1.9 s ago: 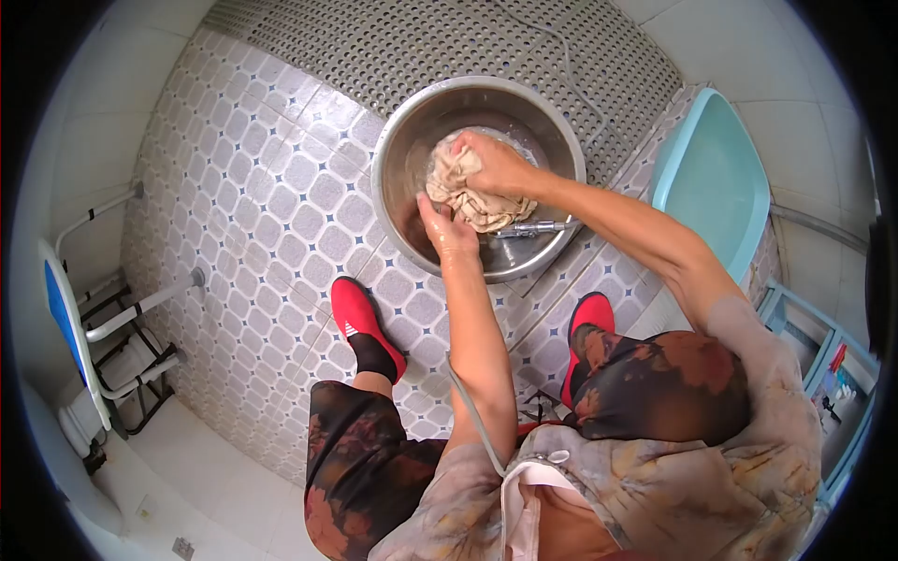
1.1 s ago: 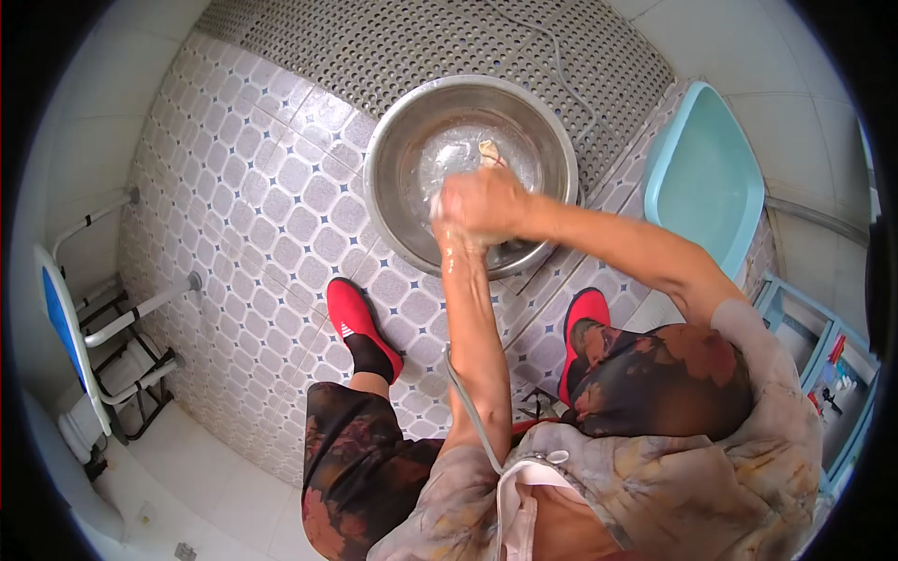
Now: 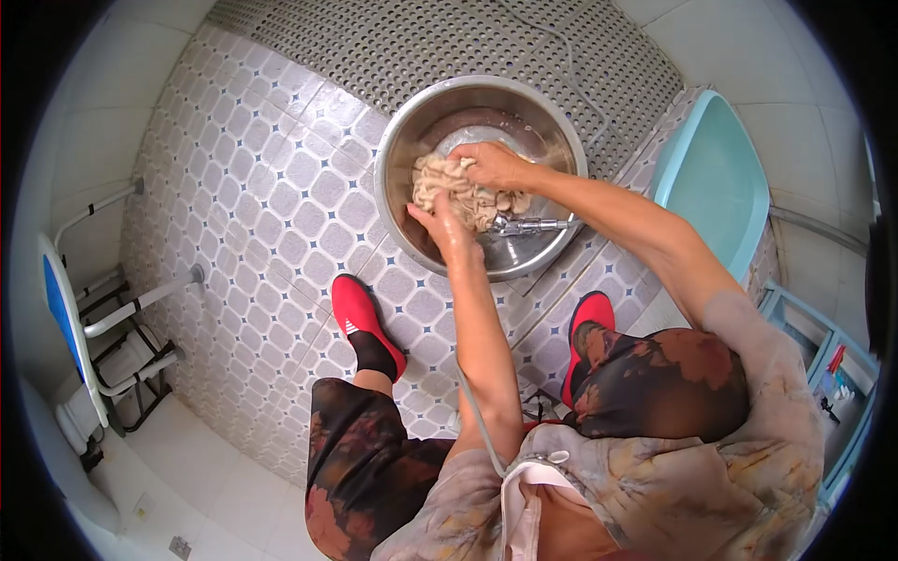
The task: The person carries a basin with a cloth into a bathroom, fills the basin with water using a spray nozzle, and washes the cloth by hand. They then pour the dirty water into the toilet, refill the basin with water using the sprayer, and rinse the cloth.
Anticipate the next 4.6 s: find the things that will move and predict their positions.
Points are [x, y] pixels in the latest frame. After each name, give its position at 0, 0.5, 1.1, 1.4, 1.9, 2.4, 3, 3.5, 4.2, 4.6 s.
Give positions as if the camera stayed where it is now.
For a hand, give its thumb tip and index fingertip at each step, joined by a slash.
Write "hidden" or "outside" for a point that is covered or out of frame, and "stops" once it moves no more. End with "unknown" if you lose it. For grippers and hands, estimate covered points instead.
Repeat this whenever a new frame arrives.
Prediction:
beige striped cloth: [460, 191] [493, 235] [506, 193] [477, 204] [503, 233] [463, 154] [471, 178] [460, 203] [486, 219] [496, 207]
left hand: [439, 192]/[422, 198] [442, 177]/[460, 171] [456, 172]/[480, 161] [433, 189]/[451, 176] [467, 185]/[482, 179] [409, 153]/[417, 143] [474, 211]/[454, 190] [420, 197]/[445, 191] [478, 181]/[482, 174] [462, 172]/[464, 173]
right hand: [474, 171]/[451, 154] [447, 197]/[453, 193] [497, 141]/[507, 145] [456, 241]/[458, 220] [473, 193]/[485, 198] [472, 87]/[484, 103] [487, 177]/[473, 138] [464, 213]/[451, 185] [474, 179]/[487, 181] [495, 152]/[502, 147]

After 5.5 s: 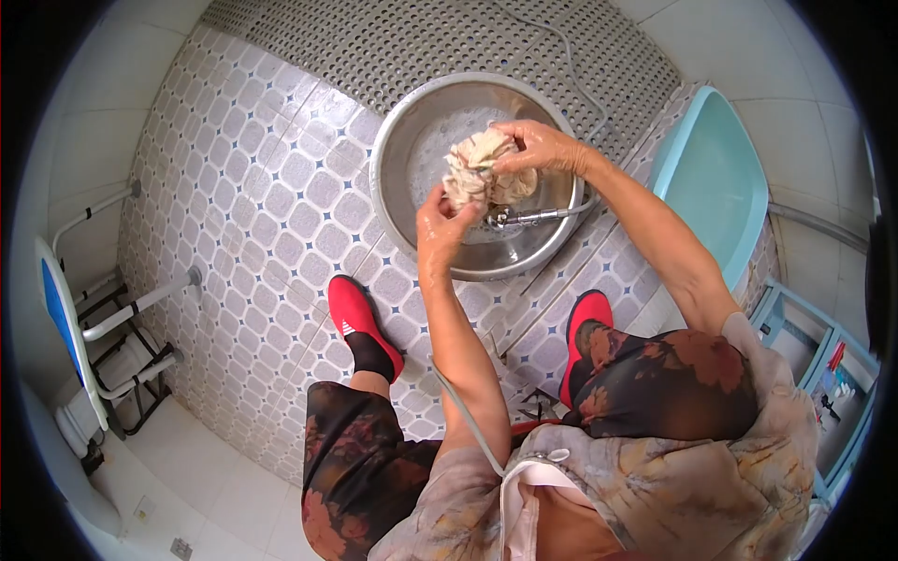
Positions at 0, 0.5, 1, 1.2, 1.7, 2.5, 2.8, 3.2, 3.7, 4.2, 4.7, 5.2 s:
beige striped cloth: [484, 171] [477, 168] [490, 181] [488, 200] [463, 172] [462, 185] [468, 211] [499, 239] [477, 176] [466, 182] [455, 176] [462, 204]
left hand: [480, 201]/[459, 178] [414, 192]/[426, 182] [452, 199]/[466, 195] [443, 175]/[462, 167] [445, 181]/[448, 175] [427, 188]/[436, 194] [432, 182]/[459, 180] [453, 184]/[471, 180] [438, 172]/[435, 185] [449, 216]/[437, 198] [432, 210]/[421, 205] [428, 184]/[455, 181]
right hand: [495, 171]/[481, 153] [454, 210]/[443, 186] [457, 221]/[465, 217] [456, 154]/[470, 160] [464, 136]/[490, 142] [473, 180]/[454, 146] [434, 267]/[433, 239] [455, 195]/[464, 194] [501, 113]/[507, 119] [481, 174]/[453, 157] [485, 178]/[459, 148] [467, 229]/[443, 212]

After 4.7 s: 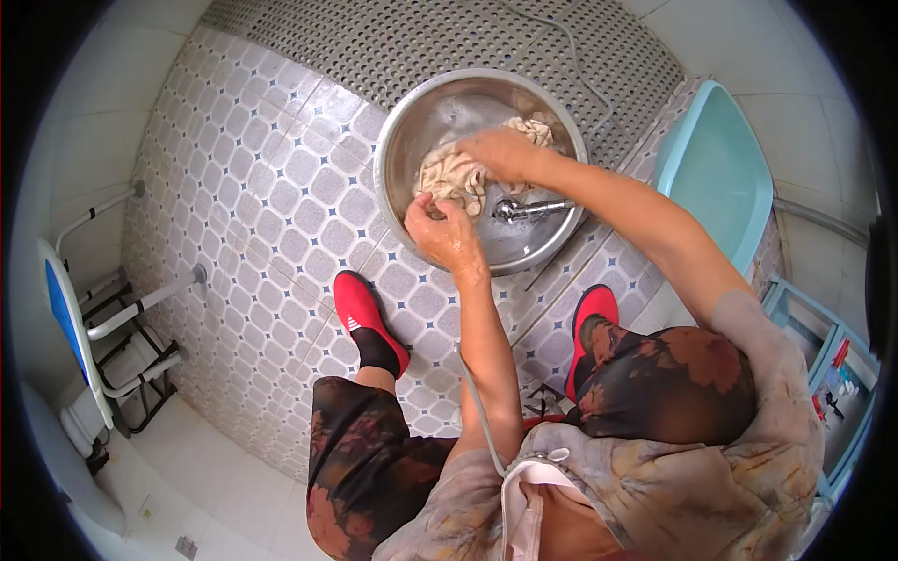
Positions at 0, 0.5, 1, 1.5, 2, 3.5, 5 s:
beige striped cloth: [460, 171] [467, 199] [487, 191] [509, 182] [513, 186] [451, 156] [474, 177]
left hand: [438, 205]/[426, 200] [433, 179]/[460, 175] [471, 172]/[488, 166] [488, 171]/[509, 174] [491, 165]/[497, 150] [463, 189]/[425, 177] [408, 187]/[427, 186]
right hand: [490, 172]/[463, 143] [472, 223]/[449, 206] [476, 190]/[485, 190] [463, 202]/[475, 201] [484, 132]/[469, 138] [475, 166]/[463, 130] [473, 139]/[477, 130]

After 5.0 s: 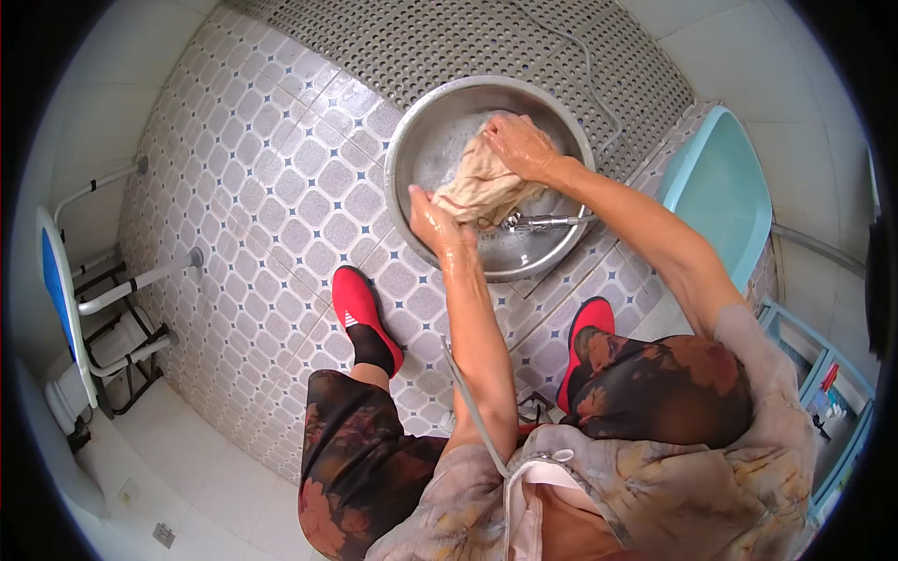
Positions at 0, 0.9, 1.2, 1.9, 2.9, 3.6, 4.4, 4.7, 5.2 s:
beige striped cloth: [484, 182] [465, 192] [507, 191] [535, 182] [498, 185] [477, 171] [465, 217] [509, 206] [515, 200]
left hand: [419, 186]/[438, 186] [455, 182]/[475, 173] [485, 167]/[493, 158] [470, 171]/[497, 167] [452, 174]/[459, 165] [443, 201]/[421, 195] [437, 195]/[452, 176] [472, 178]/[491, 170] [474, 165]/[486, 170]
right hand: [486, 144]/[490, 136] [457, 217]/[463, 208] [506, 145]/[513, 152] [533, 162]/[515, 149] [504, 141]/[514, 143] [511, 167]/[477, 138] [458, 270]/[455, 255] [486, 170]/[495, 170] [510, 174]/[506, 163]

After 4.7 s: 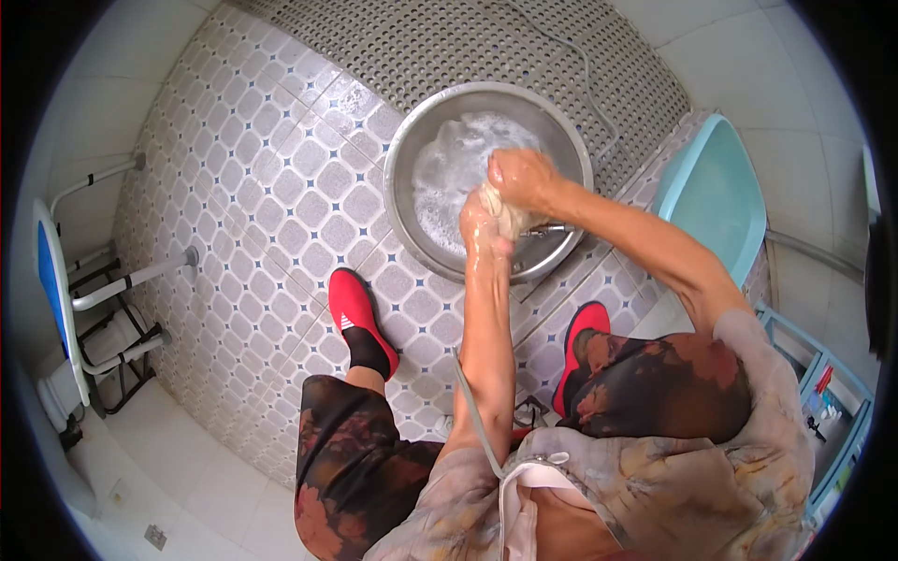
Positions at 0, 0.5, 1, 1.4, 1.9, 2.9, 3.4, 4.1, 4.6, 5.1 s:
beige striped cloth: [508, 210] [514, 204] [529, 187] [518, 174] [477, 174] [438, 216] [469, 174] [463, 213] [499, 200] [474, 163]
left hand: [472, 182]/[490, 174] [474, 169]/[486, 174] [519, 196]/[500, 163] [467, 204]/[455, 199] [474, 207]/[444, 186] [443, 192]/[471, 184] [453, 199]/[419, 199] [428, 195]/[455, 182] [479, 181]/[473, 173] [455, 202]/[451, 198]
right hand: [486, 174]/[494, 175] [510, 178]/[505, 168] [548, 187]/[540, 172] [570, 147]/[562, 129] [493, 182]/[476, 149] [443, 229]/[448, 226] [490, 172]/[487, 146] [450, 265]/[451, 247] [500, 166]/[502, 172] [546, 162]/[536, 158]

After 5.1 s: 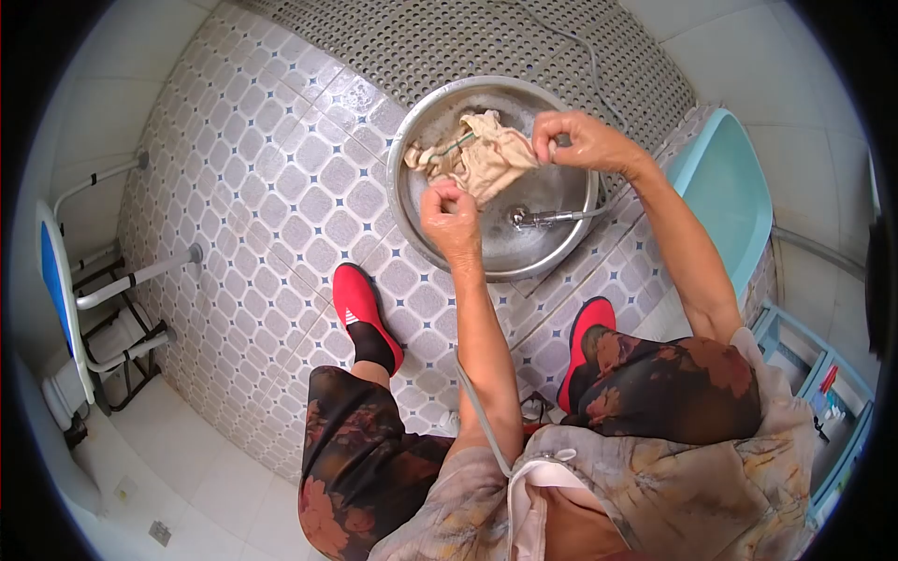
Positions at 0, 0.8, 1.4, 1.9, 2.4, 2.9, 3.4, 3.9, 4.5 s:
beige striped cloth: [477, 157] [487, 185] [493, 178] [513, 187] [480, 172] [463, 184] [474, 207] [493, 198] [480, 181]
left hand: [458, 196]/[454, 193] [483, 190]/[485, 206] [432, 206]/[441, 195] [379, 249]/[403, 260] [453, 193]/[436, 186] [457, 191]/[423, 199] [443, 182]/[464, 170] [461, 191]/[461, 179] [454, 184]/[451, 179]
right hand: [550, 156]/[540, 152] [494, 166]/[489, 133] [534, 131]/[524, 140] [643, 131]/[636, 106] [516, 156]/[507, 124] [497, 180]/[488, 134] [456, 281]/[450, 262] [492, 158]/[502, 152] [487, 184]/[477, 161]

